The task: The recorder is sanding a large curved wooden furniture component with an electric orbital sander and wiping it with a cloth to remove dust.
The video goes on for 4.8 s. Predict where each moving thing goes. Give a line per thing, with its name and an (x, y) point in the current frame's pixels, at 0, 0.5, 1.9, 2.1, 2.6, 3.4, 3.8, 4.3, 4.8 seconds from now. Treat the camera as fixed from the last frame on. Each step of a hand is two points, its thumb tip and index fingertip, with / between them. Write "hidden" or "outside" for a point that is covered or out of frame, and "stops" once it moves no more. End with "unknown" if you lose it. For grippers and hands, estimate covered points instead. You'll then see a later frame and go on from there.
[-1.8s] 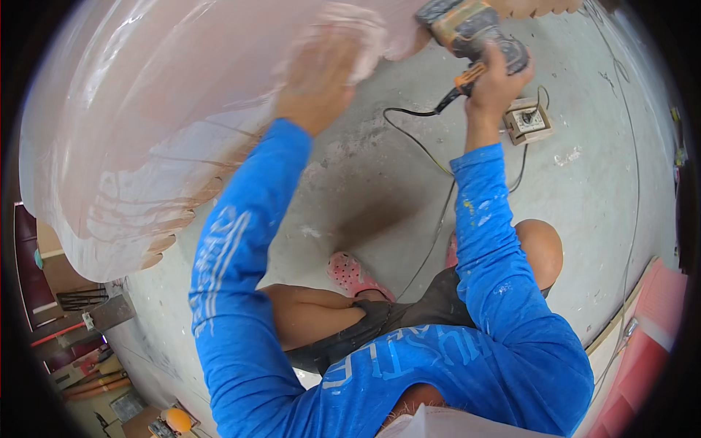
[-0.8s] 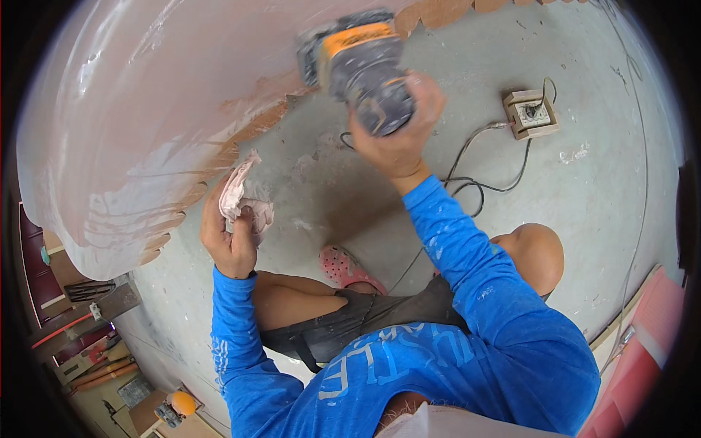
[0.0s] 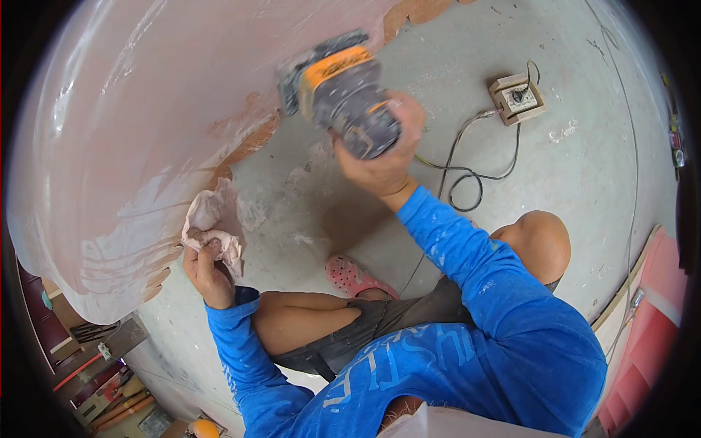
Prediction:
black and orange electric sander: (342, 92) (391, 54) (415, 21) (330, 86) (264, 96) (340, 107) (398, 55) (371, 77) (330, 112)
pale pink wiping cloth: (215, 224) (204, 234) (214, 228) (208, 215) (188, 246) (178, 251) (178, 259) (177, 260) (181, 246)
left hand: (208, 244)/(211, 229) (195, 256)/(195, 243) (199, 248)/(204, 239) (197, 239)/(197, 230) (175, 269)/(182, 256) (164, 277)/(175, 266) (165, 291)/(156, 252) (163, 286)/(175, 281) (164, 272)/(171, 256)
right hand: (342, 129)/(397, 96) (376, 91)/(448, 64) (404, 43)/(488, 22) (331, 130)/(382, 97) (280, 152)/(289, 127) (326, 141)/(391, 110) (375, 87)/(453, 61) (351, 107)/(428, 86) (322, 146)/(380, 114)

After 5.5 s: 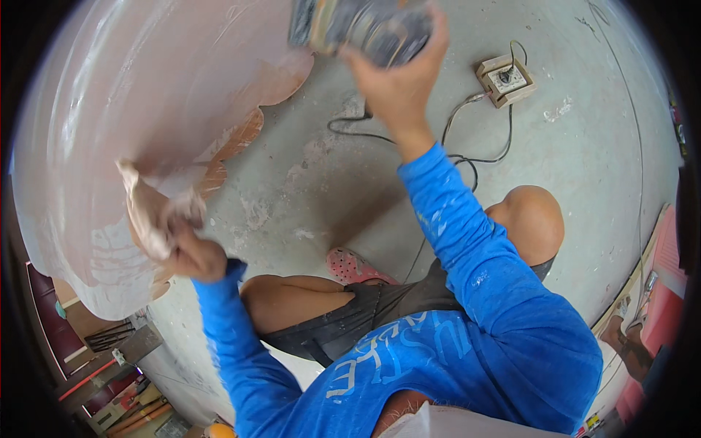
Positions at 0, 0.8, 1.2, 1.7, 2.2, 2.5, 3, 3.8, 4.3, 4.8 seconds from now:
black and orange electric sander: (359, 24) (349, 59) (302, 103) (304, 110) (312, 100) (313, 105) (316, 99) (376, 43) (376, 36) (253, 118)
pale pink wiping cloth: (157, 210) (340, 192) (318, 211) (325, 215) (251, 256) (233, 261) (245, 245) (256, 242) (257, 246) (254, 240)
left hand: (170, 204)/(157, 180) (330, 180)/(327, 178) (288, 178)/(295, 174) (294, 180)/(301, 187) (260, 243)/(238, 222) (235, 239)/(217, 228) (250, 229)/(233, 215) (261, 225)/(247, 208) (264, 228)/(248, 211) (261, 221)/(252, 211)
right hand: (350, 49)/(427, 8) (343, 96)/(396, 56) (299, 135)/(343, 105) (302, 137)/(345, 113) (310, 128)/(353, 104) (312, 127)/(353, 108) (314, 123)/(360, 100) (366, 67)/(417, 37) (364, 54)/(419, 25) (271, 168)/(273, 134)

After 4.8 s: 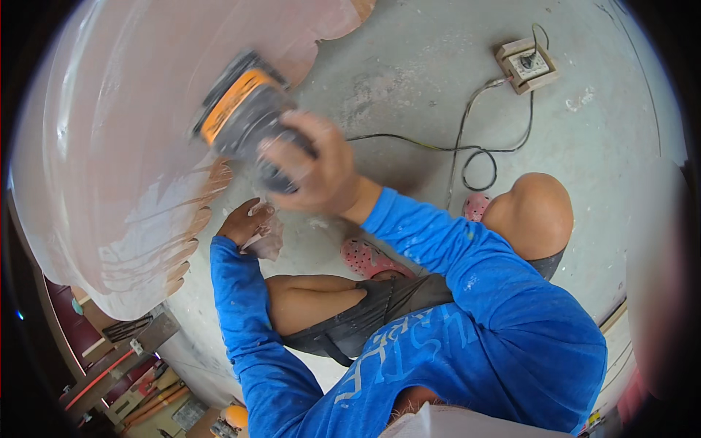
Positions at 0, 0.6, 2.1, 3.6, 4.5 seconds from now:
black and orange electric sander: (250, 118) (408, 18) (362, 22) outside (260, 83)
pale pink wiping cloth: (264, 232) (268, 237) (267, 229) (218, 110) (173, 238)
left hand: (269, 213)/(261, 202) (273, 217)/(263, 202) (271, 213)/(258, 198) (238, 138)/(253, 99) (200, 236)/(172, 230)
right hand: (274, 167)/(270, 137) (401, 33)/(459, 15) (350, 50)/(428, 12) outside (278, 130)/(313, 67)

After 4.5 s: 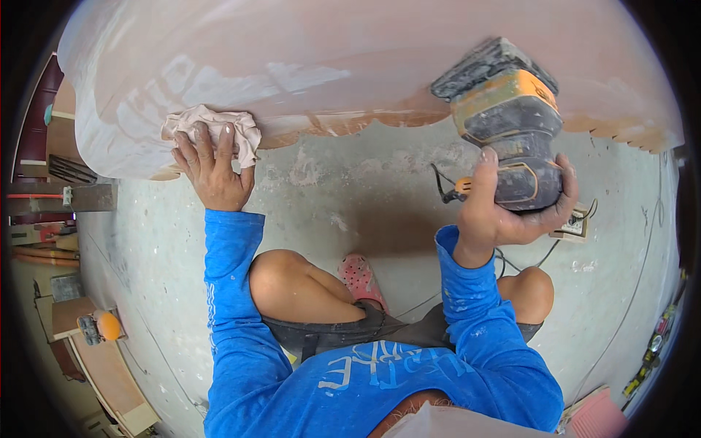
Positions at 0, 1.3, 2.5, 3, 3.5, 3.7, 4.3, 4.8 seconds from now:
black and orange electric sander: (509, 123) (382, 136) (632, 131) (598, 129) (616, 145) (547, 125) (589, 139) (575, 138)
pale pink wiping cloth: (214, 131) (194, 142) (192, 134) (184, 102) (237, 19) (215, 23) (229, 15) (230, 10)
left hand: (241, 153)/(223, 122) (225, 146)/(181, 131) (214, 135)/(173, 119) (242, 98)/(194, 58) (280, 43)/outside (266, 22)/outside (288, 17)/outside (288, 14)/outside
right hand: (476, 157)/(559, 167) (357, 189)/(354, 200) (616, 139)/(660, 151) (532, 164)/(608, 177) (599, 147)/(639, 160) (504, 156)/(564, 162) (576, 148)/(610, 170) (552, 154)/(598, 166)

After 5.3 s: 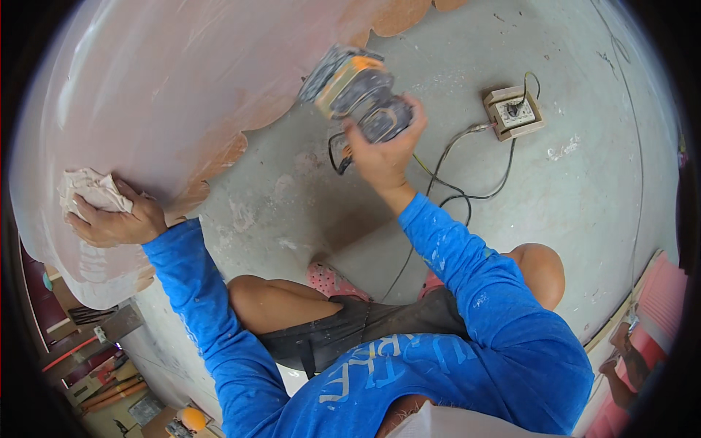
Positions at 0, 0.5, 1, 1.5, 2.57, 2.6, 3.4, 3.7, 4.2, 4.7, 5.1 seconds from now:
black and orange electric sander: (357, 92) (386, 56) (372, 72) (372, 68) outside outside outside (236, 80) (303, 15) outside (338, 48)
pale pink wiping cloth: (95, 193) (94, 188) (90, 187) (92, 185) (101, 106) (83, 134) (63, 146) (68, 148) (65, 143) (67, 157) (67, 157)
left hand: (112, 170)/(70, 196) (117, 166)/(75, 188) (117, 168)/(74, 186) (118, 168)/(76, 183) (145, 112)/(135, 74) (100, 129)/(88, 102) (79, 143)/(46, 118) (86, 157)/(48, 133) (84, 154)/(48, 139) (238, 151)/(213, 111) (391, 163)/(376, 126)
right hand: (345, 125)/(396, 94) (378, 82)/(443, 56) (372, 102)/(406, 75) (373, 97)/(407, 70) (414, 9)/outside (383, 20)/outside (329, 38)/outside (261, 139)/(232, 111) (304, 65)/outside (338, 35)/outside (347, 88)/(365, 57)

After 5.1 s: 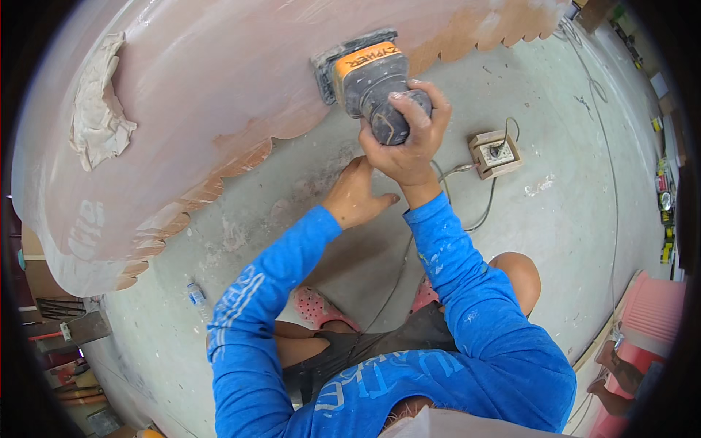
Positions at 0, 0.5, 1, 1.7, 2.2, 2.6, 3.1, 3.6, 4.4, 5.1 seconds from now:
black and orange electric sander: (372, 81) (389, 22) (397, 44) (388, 60) (435, 59) (441, 44) (450, 17) outside outside outside
pale pink wiping cloth: (99, 107) (99, 107) (99, 107) (99, 107) (99, 107) (99, 107) (99, 107) (99, 86) (113, 93) (221, 133)
left hand: (392, 189)/(381, 156) (403, 153)/(397, 126) (276, 248)/(267, 244) (306, 258)/(305, 243) (328, 158)/(338, 120) (296, 125)/(304, 70) (218, 175)/(189, 138) (146, 107)/(109, 81) (122, 96)/(101, 78) (237, 146)/(212, 114)
right hand: (369, 116)/(397, 90) (391, 37)/outside (399, 65)/(448, 25) (383, 86)/(431, 53) (424, 73)/(482, 58) (430, 61)/(490, 48) (447, 48)/(509, 14) (173, 11)/outside unknown

